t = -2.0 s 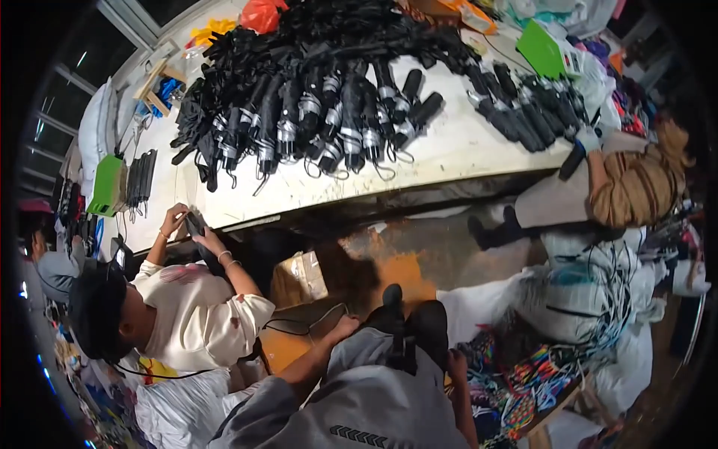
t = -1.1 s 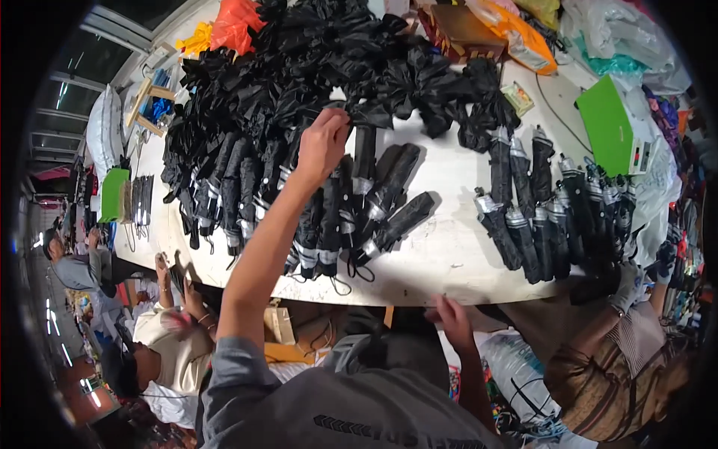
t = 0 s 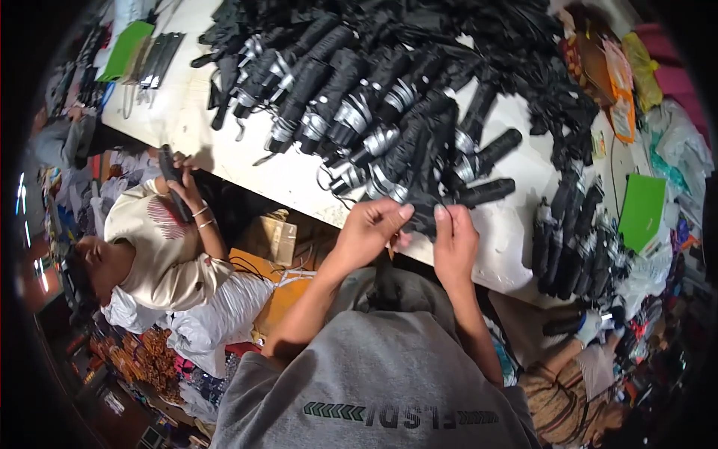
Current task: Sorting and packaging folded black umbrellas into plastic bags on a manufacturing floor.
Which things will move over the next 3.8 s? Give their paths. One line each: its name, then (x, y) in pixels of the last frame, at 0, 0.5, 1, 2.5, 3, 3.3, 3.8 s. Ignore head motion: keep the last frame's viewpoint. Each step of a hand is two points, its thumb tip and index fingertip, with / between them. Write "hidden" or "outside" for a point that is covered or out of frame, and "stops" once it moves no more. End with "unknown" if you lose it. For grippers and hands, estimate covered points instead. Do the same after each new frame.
black umbrella sleeve: (424, 196) (281, 109) (394, 152) (350, 101) (309, 138) (309, 161) (319, 158)
folded black umbrella: (480, 194) (480, 194) (489, 205) (398, 235) (345, 193) (329, 199) (342, 201)
left hand: (409, 214)/(408, 229) (280, 133)/(273, 128) (371, 170)/(373, 161) (369, 191)/(396, 160) (357, 214)/(376, 163) (362, 232)/(388, 184) (372, 231)/(388, 188)
right hand: (440, 212)/(440, 220) (442, 210)/(435, 224) (465, 235)/(470, 240) (427, 290)/(410, 279) (411, 258)/(398, 238) (410, 252)/(397, 234) (412, 234)/(389, 255)

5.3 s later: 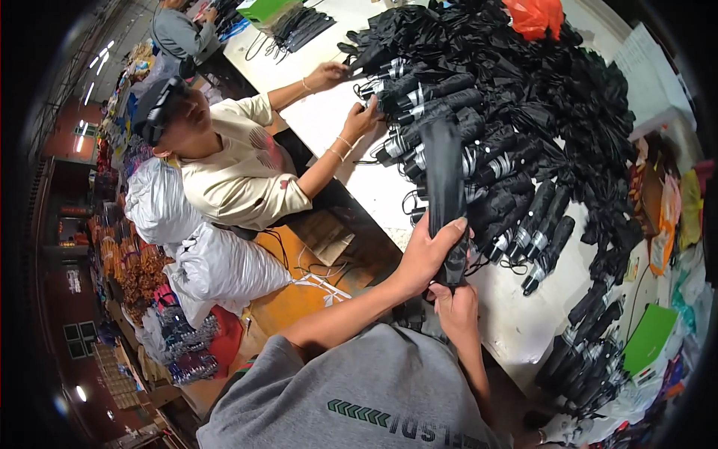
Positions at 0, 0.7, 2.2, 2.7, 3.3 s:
black umbrella sleeve: (445, 185) (374, 126) (381, 85) hidden hidden
folded black umbrella: (447, 196) (377, 135) (380, 86) hidden hidden
black umbrella sleeve: hidden hidden (435, 139) (439, 167) (453, 204)
left hand: (459, 224)/(464, 232) (390, 148)/(389, 150) (426, 121)/(429, 121) (410, 106)/(420, 105) (446, 226)/(449, 232)
right hand: (429, 285)/(438, 279) (407, 225)/(405, 225) (451, 155)/(459, 137) (452, 216)/(446, 220) (465, 231)/(465, 233)

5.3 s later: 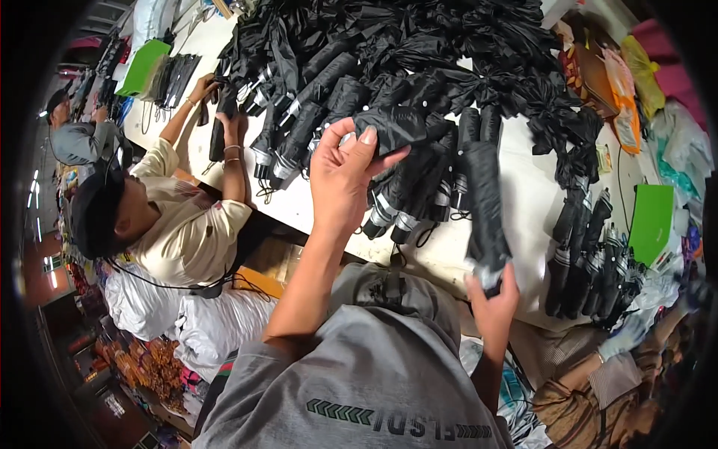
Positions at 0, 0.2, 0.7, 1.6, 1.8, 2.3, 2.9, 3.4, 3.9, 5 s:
black umbrella sleeve: (390, 128) (389, 114) (390, 99) (376, 154) (315, 110) (311, 125) stops
folded black umbrella: (486, 213) (435, 229) (423, 218) (375, 167) (313, 115) (311, 125) stops
black umbrella sleeve: hidden hidden hidden (298, 180) (298, 179) (297, 177) (308, 206) (380, 214) (408, 198) (419, 208)
folded black umbrella: hidden hidden hidden hidden hidden hidden (482, 222) (482, 222) (482, 222) (500, 218)
left hand: (366, 134)/(368, 131) (371, 125)/(369, 124) (410, 222)/(414, 176) (388, 201)/(386, 193) (318, 141)/(287, 116) (308, 209)/(305, 210) (335, 220)/(338, 226) (391, 228)/(399, 242) (415, 229)/(415, 233) (397, 227)/(398, 218)
right hand: (469, 275)/(485, 262) (448, 298)/(471, 274) (423, 310)/(420, 278) (389, 266)/(396, 250) (383, 260)/(388, 249) (382, 254)/(389, 243) (363, 235)/(355, 214) (407, 236)/(408, 245) (426, 232)/(433, 240) (481, 260)/(496, 252)

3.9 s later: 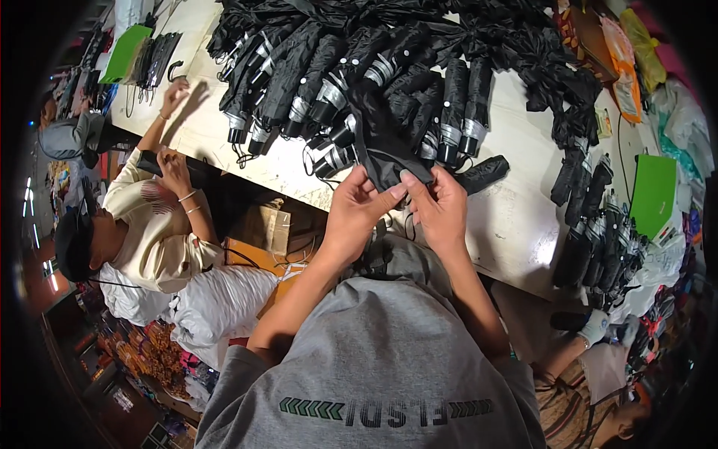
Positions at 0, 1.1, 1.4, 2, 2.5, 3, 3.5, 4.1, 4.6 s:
black umbrella sleeve: (384, 144) (396, 151) (368, 81) (333, 79) (341, 97) (329, 143) (271, 54) hidden hidden
folded black umbrella: (478, 176) (492, 177) (455, 188) (422, 191) (383, 168) (339, 154) (270, 58) hidden hidden
black umbrella sleeve: hidden hidden hidden hidden hidden hidden hidden (309, 11) outside
left hand: (393, 178)/(394, 183) (372, 174)/(373, 165) (354, 96)/(355, 92) (316, 100)/(329, 84) (377, 218)/(412, 158) (366, 171)/(388, 177) (288, 90)/(260, 71) (322, 31)/(327, 18) (365, 35)/(375, 30)
right hand: (408, 183)/(416, 193) (472, 221)/(488, 213) (453, 265)/(470, 244) (428, 268)/(449, 238) (430, 268)/(404, 268) (382, 246)/(375, 233) (378, 215)/(381, 199) (397, 184)/(398, 174) (443, 87)/(445, 73)

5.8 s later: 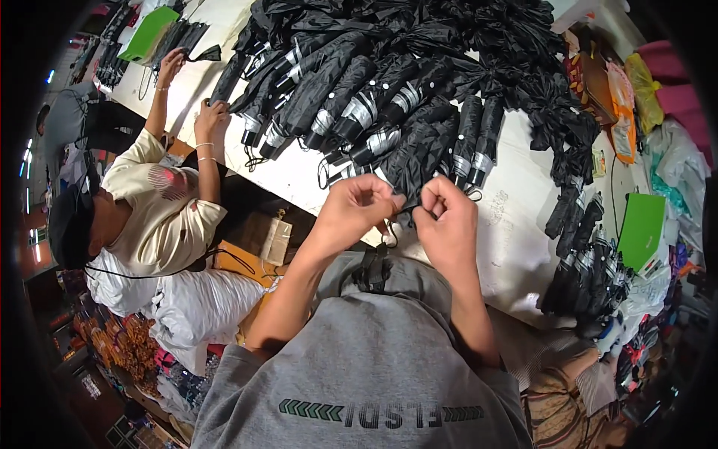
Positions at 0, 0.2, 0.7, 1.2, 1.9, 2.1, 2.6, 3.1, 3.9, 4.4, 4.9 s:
black umbrella sleeve: (413, 180) (410, 175) (409, 172) (381, 162) (279, 175) (300, 167) (347, 184) (281, 103) (322, 128) (336, 152) (292, 72)
folded black umbrella: (486, 140) (486, 140) (486, 140) hidden hidden hidden (504, 151) (406, 202) (342, 159) (343, 164) (291, 75)
left hand: (399, 199)/(396, 208) (385, 185)/(386, 192) (392, 199)/(391, 177) (371, 182)/(363, 175) (313, 200)/(309, 206) (307, 190)/(304, 187) (331, 191)/(334, 181) (256, 119)/(262, 115) (353, 227)/(386, 174) (351, 159)/(367, 156) (293, 112)/(271, 82)
right hand: (424, 216)/(422, 207) (428, 208)/(424, 201) (425, 207)/(417, 195) (397, 179)/(401, 168) (459, 111)/(462, 101) (496, 130)/(507, 133) (496, 186)/(501, 186) (429, 277)/(440, 248) (392, 254)/(371, 250) (374, 240)/(378, 238) (379, 235)/(387, 224)

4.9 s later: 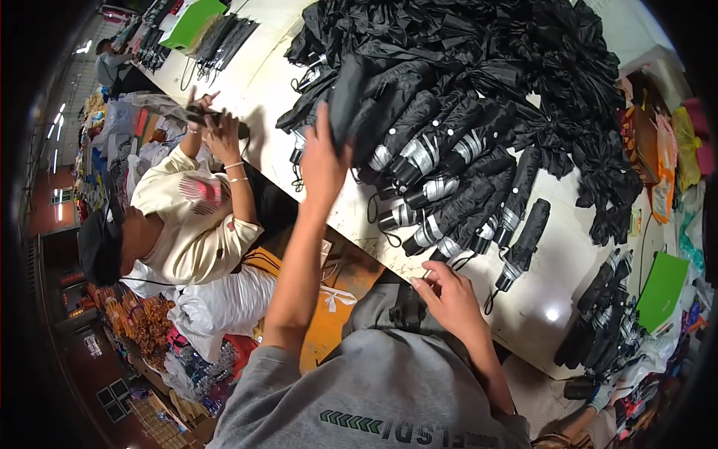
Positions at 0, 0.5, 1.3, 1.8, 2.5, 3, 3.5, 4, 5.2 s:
black umbrella sleeve: (346, 99) (312, 94) (321, 104) hidden hidden hidden hidden hidden hidden
folded black umbrella: (344, 103) (312, 99) (321, 108) hidden hidden hidden hidden hidden hidden
black umbrella sleeve: hidden hidden (301, 92) (413, 133) (451, 220) (430, 211) (412, 166) (392, 152) (387, 193)
folded black umbrella: (524, 244) (524, 244) (524, 244) (524, 244) (524, 244) (529, 239) (462, 263) (429, 262) (396, 217)
left hand: (344, 143)/(322, 109) (321, 129)/(304, 110) (299, 107)/(301, 102) (403, 116)/(400, 128) (441, 240)/(442, 243) (416, 217)/(419, 205) (391, 174)/(395, 169) (413, 282)/(444, 221) (415, 220)/(426, 209)
right hand: (418, 283)/(427, 272) (425, 258)/(429, 247) (400, 241)/(397, 233) (444, 186)/(457, 162) (487, 242)/(487, 243) (510, 272)/(522, 269) (467, 323)/(497, 296) (451, 331)/(432, 310) (421, 286)/(427, 282)

